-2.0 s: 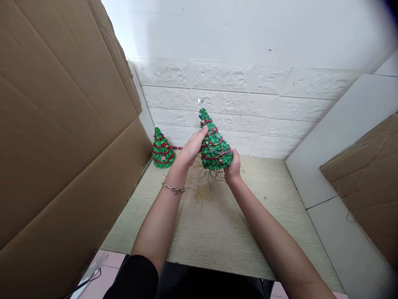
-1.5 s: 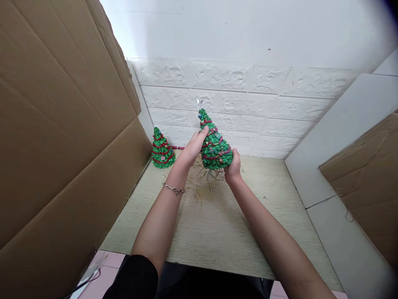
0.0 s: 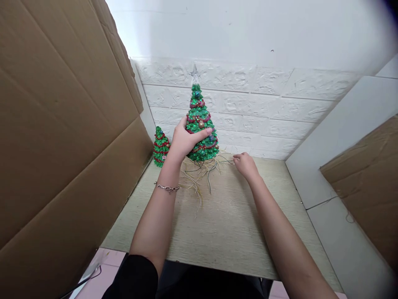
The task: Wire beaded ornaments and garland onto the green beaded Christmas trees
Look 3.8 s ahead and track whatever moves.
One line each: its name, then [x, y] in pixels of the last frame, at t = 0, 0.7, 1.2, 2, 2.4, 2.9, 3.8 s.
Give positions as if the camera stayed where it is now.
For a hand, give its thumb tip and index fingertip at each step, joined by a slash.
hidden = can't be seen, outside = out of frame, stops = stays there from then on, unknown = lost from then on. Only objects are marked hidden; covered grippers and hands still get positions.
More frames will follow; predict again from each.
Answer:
large green Christmas tree with silver star: [201, 130] [200, 132] [202, 132] [205, 135] stops
thin gold wire strand: hidden [227, 159] [245, 151] [251, 184] [249, 170] [252, 188] [246, 187]
left hand: [214, 130]/[202, 121] [214, 132]/[201, 122] [214, 132]/[202, 122] [216, 129]/[206, 126] [219, 131]/[209, 127] stops
right hand: [234, 158]/[229, 159] [220, 166]/[218, 169] [242, 145]/[238, 146] [234, 147]/[229, 151] [230, 151]/[226, 156] [225, 154]/[225, 161] [234, 151]/[230, 151]

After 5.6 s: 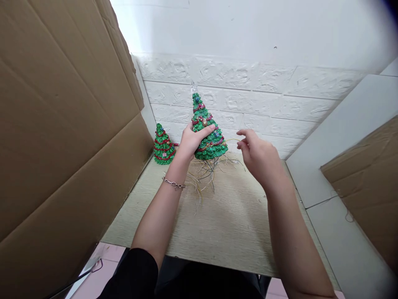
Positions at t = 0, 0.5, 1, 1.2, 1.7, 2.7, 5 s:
large green Christmas tree with silver star: [207, 131] [209, 132] [207, 131] [206, 130] [209, 133] [212, 134] [180, 111]
thin gold wire strand: [236, 140] [234, 143] [237, 146] [239, 150] [237, 144] [235, 151] hidden
left hand: [217, 125]/[206, 123] [219, 126]/[209, 124] [217, 124]/[207, 122] [215, 124]/[206, 122] [219, 126]/[210, 124] [223, 128]/[214, 125] [183, 98]/[181, 104]
right hand: [242, 143]/[236, 141] [241, 141]/[233, 146] [236, 149]/[232, 141] [243, 152]/[240, 155] [244, 145]/[239, 147] [239, 151]/[238, 157] unknown

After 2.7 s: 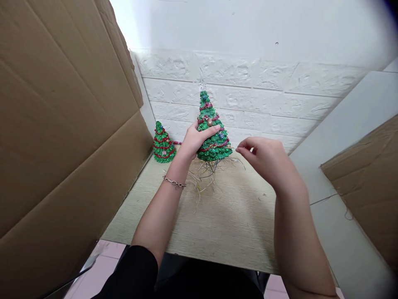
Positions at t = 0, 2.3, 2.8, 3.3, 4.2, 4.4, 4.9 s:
large green Christmas tree with silver star: [211, 132] [179, 108] [185, 109] [184, 109] [190, 113] [189, 113] [187, 113]
thin pale gold wire strand: hidden hidden hidden hidden [209, 171] [217, 162] [236, 156]
left hand: [223, 126]/[214, 123] [182, 94]/[180, 101] [191, 99]/[186, 104] [189, 98]/[184, 103] [198, 104]/[191, 106] [196, 104]/[190, 107] [193, 102]/[187, 107]

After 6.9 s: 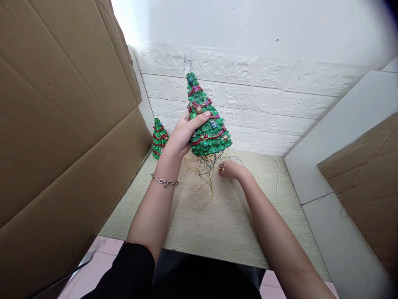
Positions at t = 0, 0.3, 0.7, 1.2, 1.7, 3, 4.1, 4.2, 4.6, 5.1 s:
large green Christmas tree with silver star: [205, 120] [214, 130] [223, 141] [226, 147] [226, 150] [223, 131] [213, 130] [214, 130] [215, 132] [218, 134]
thin gold wire strand: hidden hidden hidden [246, 142] [278, 128] [250, 131] [237, 162] [236, 162] [237, 159] [235, 162]
left hand: [212, 112]/[209, 113] [221, 121]/[219, 127] [234, 134]/[232, 138] [235, 140]/[235, 144] [235, 142]/[234, 145] [226, 119]/[224, 120] [225, 127]/[214, 121] [226, 127]/[215, 121] [227, 128]/[217, 122] [230, 134]/[214, 121]
right hand: [223, 175]/[219, 176] [230, 148]/[226, 148] [254, 121]/[224, 127] [253, 124]/[217, 133] [287, 121]/[285, 110] [252, 133]/[253, 130] [230, 137]/[224, 139] [230, 137]/[224, 138] [227, 140]/[223, 143] [226, 144]/[225, 148]

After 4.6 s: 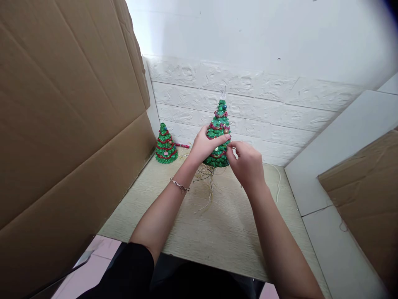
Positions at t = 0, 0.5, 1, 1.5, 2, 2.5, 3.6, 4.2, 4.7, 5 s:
large green Christmas tree with silver star: [219, 139] [221, 141] [220, 141] [221, 141] [221, 138] [219, 139] [219, 140] [216, 139] [212, 135] [211, 135]
thin gold wire strand: [238, 166] [237, 169] [235, 181] [237, 175] [237, 174] [239, 174] [234, 162] [233, 160] [236, 165] [236, 164]
left hand: [231, 136]/[221, 129] [232, 141]/[218, 128] [231, 141]/[217, 130] [231, 143]/[218, 129] [232, 139]/[221, 126] [231, 137]/[221, 130] [231, 138]/[219, 130] [228, 136]/[217, 129] [224, 131]/[213, 126] [222, 130]/[211, 126]
right hand: [230, 147]/[225, 150] [229, 151]/[227, 155] [232, 151]/[225, 153] [231, 150]/[227, 150] [231, 146]/[234, 145] [231, 147]/[232, 151] [233, 146]/[235, 153] [226, 154]/[237, 167] [240, 169]/[250, 174] [235, 160]/[238, 166]

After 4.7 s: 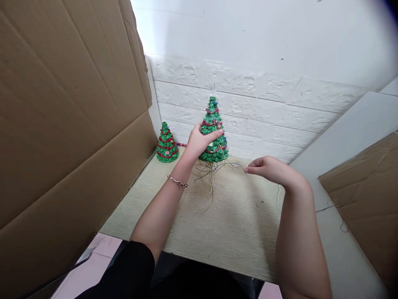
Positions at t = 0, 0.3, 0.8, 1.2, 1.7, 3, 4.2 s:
thin gold wire strand: [236, 164] [237, 164] [249, 162] [242, 169] [244, 167] [241, 169] [238, 172]
right hand: [241, 169]/[251, 174] [236, 159]/[238, 166] [242, 146]/[242, 147] [243, 146]/[240, 148] [240, 147]/[238, 148] [238, 141]/[241, 148] [239, 145]/[235, 151]

